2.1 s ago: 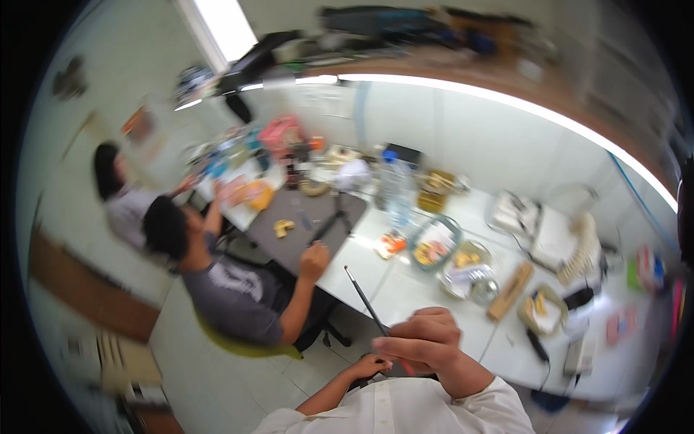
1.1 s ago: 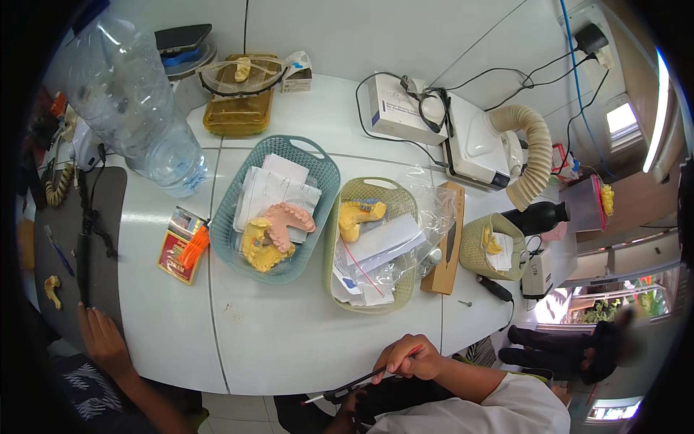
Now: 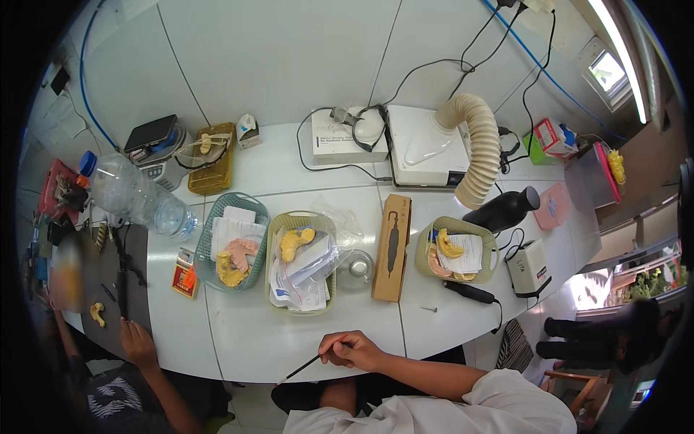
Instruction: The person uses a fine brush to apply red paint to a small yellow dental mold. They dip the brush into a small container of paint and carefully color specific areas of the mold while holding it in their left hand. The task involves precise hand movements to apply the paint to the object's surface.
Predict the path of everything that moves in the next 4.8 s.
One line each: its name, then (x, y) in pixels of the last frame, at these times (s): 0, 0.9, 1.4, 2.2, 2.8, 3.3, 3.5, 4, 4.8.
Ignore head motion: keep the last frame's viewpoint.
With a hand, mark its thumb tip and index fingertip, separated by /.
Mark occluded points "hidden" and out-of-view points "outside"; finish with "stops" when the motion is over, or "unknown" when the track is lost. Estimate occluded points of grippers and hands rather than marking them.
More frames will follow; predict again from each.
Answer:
fine black paintbrush with red end: (312, 360) (410, 392) (431, 371) (550, 313) (563, 301) (547, 296) (527, 300) (507, 296) (455, 273)
black and red tube of pigment: hidden (368, 398) (415, 389) (529, 326) (545, 309) (527, 314) (504, 324) (487, 322) (444, 300)
small yellow dental mold: (448, 244) (448, 244) (448, 244) (448, 244) (448, 244) (448, 244) (448, 244) (443, 244) (403, 318)
white micromotor control box: (528, 268) (528, 268) (528, 268) (528, 268) (534, 259) (536, 248) stops
left hand: (352, 359)/(360, 359) (379, 401)/(373, 397) (399, 387)/(398, 373) (452, 343)/(458, 339) (524, 284)/(528, 259) (510, 291)/(514, 276) (459, 256)/(465, 244) (433, 240)/(439, 235) (392, 334)/(393, 312)
right hand: (336, 344)/(318, 353) (413, 422)/(420, 402) (412, 400)/(438, 393) (525, 332)/(530, 339) (545, 312)/(544, 323) (528, 321)/(529, 323) (497, 329)/(511, 329) (477, 330)/(497, 326) (433, 304)/(458, 309)

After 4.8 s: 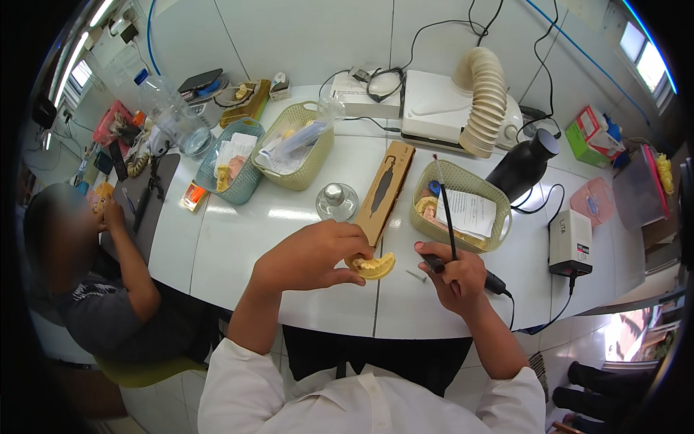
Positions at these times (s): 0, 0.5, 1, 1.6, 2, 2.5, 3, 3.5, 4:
fine black paintbrush with red end: (450, 228) (444, 196) (434, 208) (438, 214) (440, 213) (442, 211) (441, 212) (464, 227) (446, 244)
black and red tube of pigment: (433, 261) (435, 232) (421, 243) (420, 247) (419, 250) (423, 250) (421, 247) (382, 230) (380, 223)
glass spirit lamp: (337, 202) (337, 202) (337, 202) (337, 202) (335, 203) (341, 157) stops
long brown cardboard box: (384, 192) (384, 192) (384, 192) (384, 192) (384, 192) (386, 180) (369, 179) stops
left hand: (359, 287)/(366, 260) (374, 282)/(376, 261) (374, 285)/(378, 264) (375, 283)/(377, 260) (339, 227)/(324, 192) (381, 221)/(366, 186) (387, 250)/(397, 228) (391, 243)/(398, 224) (376, 227)/(385, 218)
right hand: (418, 264)/(449, 277) (428, 235)/(450, 246) (413, 251)/(440, 254) (411, 255)/(437, 258) (410, 260)/(435, 261) (415, 259)/(437, 262) (414, 258)/(437, 260) (418, 289)/(453, 279) (427, 293)/(437, 280)

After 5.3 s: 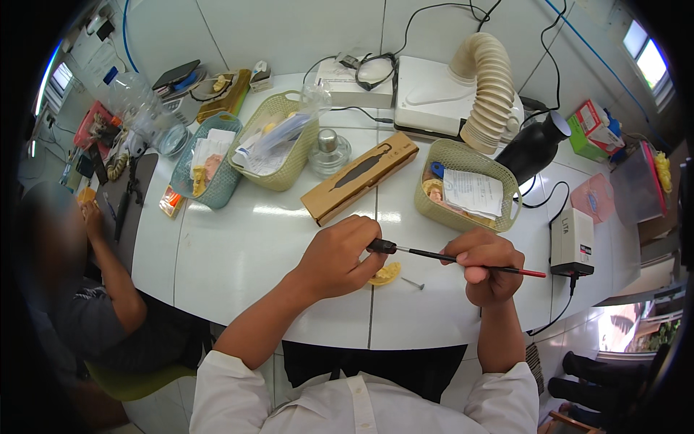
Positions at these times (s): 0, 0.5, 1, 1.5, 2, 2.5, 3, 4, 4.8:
fine black paintbrush with red end: (466, 260) (468, 225) (474, 222) (476, 234) (463, 253) (463, 249) (470, 252) (467, 262) (467, 267)
black and red tube of pigment: (380, 246) (368, 226) (371, 222) (378, 221) (379, 229) (384, 235) (377, 234) (372, 224) (366, 218)
left hand: (379, 253)/(372, 246) (360, 233)/(358, 222) (362, 242)/(362, 224) (365, 237)/(373, 216) (368, 242)/(379, 222) (374, 246)/(384, 229) (372, 249)/(385, 230) (352, 229)/(368, 210) (346, 223)/(360, 206)
right hand: (462, 287)/(464, 258) (497, 207)/(477, 217) (511, 204)/(493, 211) (475, 231)/(495, 232) (442, 257)/(476, 250) (449, 254)/(481, 248) (458, 257)/(489, 249) (453, 268)/(472, 260) (455, 268)/(467, 268)

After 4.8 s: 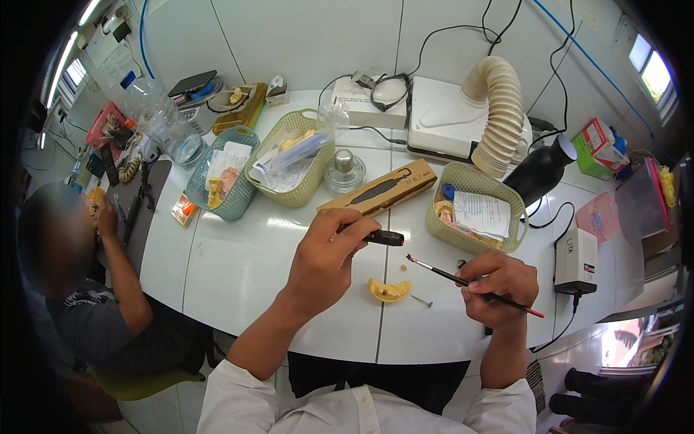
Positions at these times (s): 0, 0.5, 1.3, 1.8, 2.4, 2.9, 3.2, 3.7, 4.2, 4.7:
fine black paintbrush with red end: (474, 286) (472, 285) (454, 284) (469, 284) (458, 283) (460, 286) (463, 279) (472, 279) (495, 256) (498, 267)
black and red tube of pigment: (380, 238) (383, 241) (390, 251) (378, 244) (387, 243) (384, 247) (385, 249) (388, 243) (385, 243) (382, 243)
left hand: (360, 242)/(374, 226) (361, 242)/(376, 228) (385, 265)/(393, 248) (373, 252)/(382, 235) (385, 260)/(385, 238) (380, 257)/(391, 248) (380, 260)/(395, 247) (388, 257)/(388, 236) (375, 257)/(374, 241) (377, 303)/(384, 281)
right hand: (463, 287)/(474, 288) (460, 289)/(475, 282) (443, 288)/(457, 294) (459, 294)/(482, 287) (443, 290)/(467, 291) (450, 289)/(473, 292) (451, 281)/(472, 284) (464, 281)/(480, 277) (475, 257)/(485, 242) (472, 270)/(478, 258)

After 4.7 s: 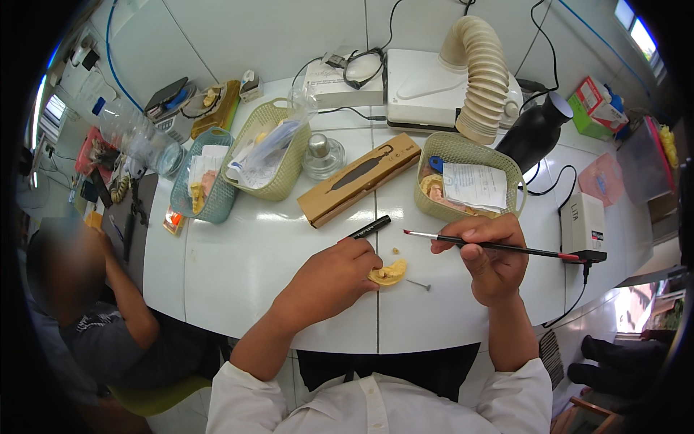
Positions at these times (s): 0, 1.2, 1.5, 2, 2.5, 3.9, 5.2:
fine black paintbrush with red end: (492, 245) (454, 270) (449, 285) (446, 289) (447, 284) (450, 301) (462, 279)
small yellow dental mold: (387, 275) (346, 274) (348, 283) (349, 282) (350, 281) (351, 291) (363, 278)
left hand: (372, 291)/(376, 267) (331, 297)/(342, 258) (337, 307)/(349, 272) (337, 305)/(347, 271) (347, 306)/(353, 272) (361, 306)/(351, 281) (355, 302)/(346, 266)
right hand: (462, 250)/(469, 236) (421, 278)/(434, 263) (409, 292)/(424, 278) (405, 296)/(420, 286) (406, 293)/(422, 282) (401, 309)/(411, 301) (410, 286)/(426, 279)

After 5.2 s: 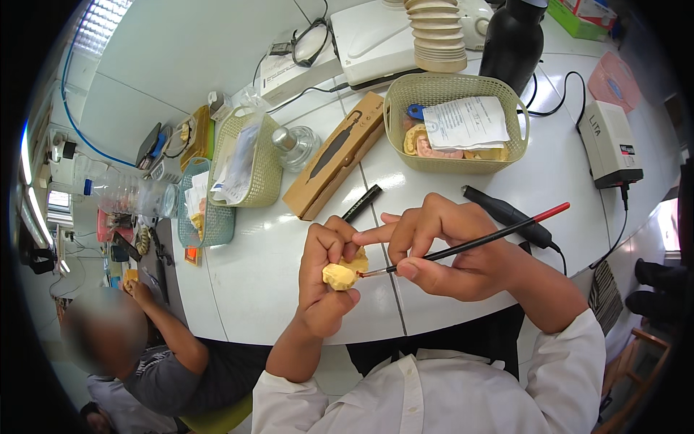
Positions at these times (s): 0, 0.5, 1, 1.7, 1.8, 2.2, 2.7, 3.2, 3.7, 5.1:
fine black paintbrush with red end: (466, 246) (466, 248) (464, 249) (471, 238) (497, 210) (495, 210) (429, 232) (450, 233) (446, 228) (570, 175)
small yellow dental mold: (345, 271) (344, 270) (344, 269) (343, 268) (342, 272) (351, 298) (352, 247) (349, 266) (349, 265) (362, 234)
left hand: (355, 294)/(336, 257) (349, 295)/(336, 254) (349, 296)/(336, 253) (349, 294)/(335, 253) (354, 298)/(333, 261) (390, 318)/(339, 305) (367, 251)/(333, 245) (366, 253)/(335, 261) (361, 249)/(338, 265) (378, 245)/(346, 240)
right hand: (403, 267)/(420, 256) (399, 273)/(412, 258) (400, 268)/(412, 262) (408, 261)/(422, 254) (449, 218)/(461, 211) (482, 212)/(486, 189) (393, 242)/(384, 228) (405, 251)/(390, 233) (414, 255)/(407, 237) (557, 160)/(571, 159)

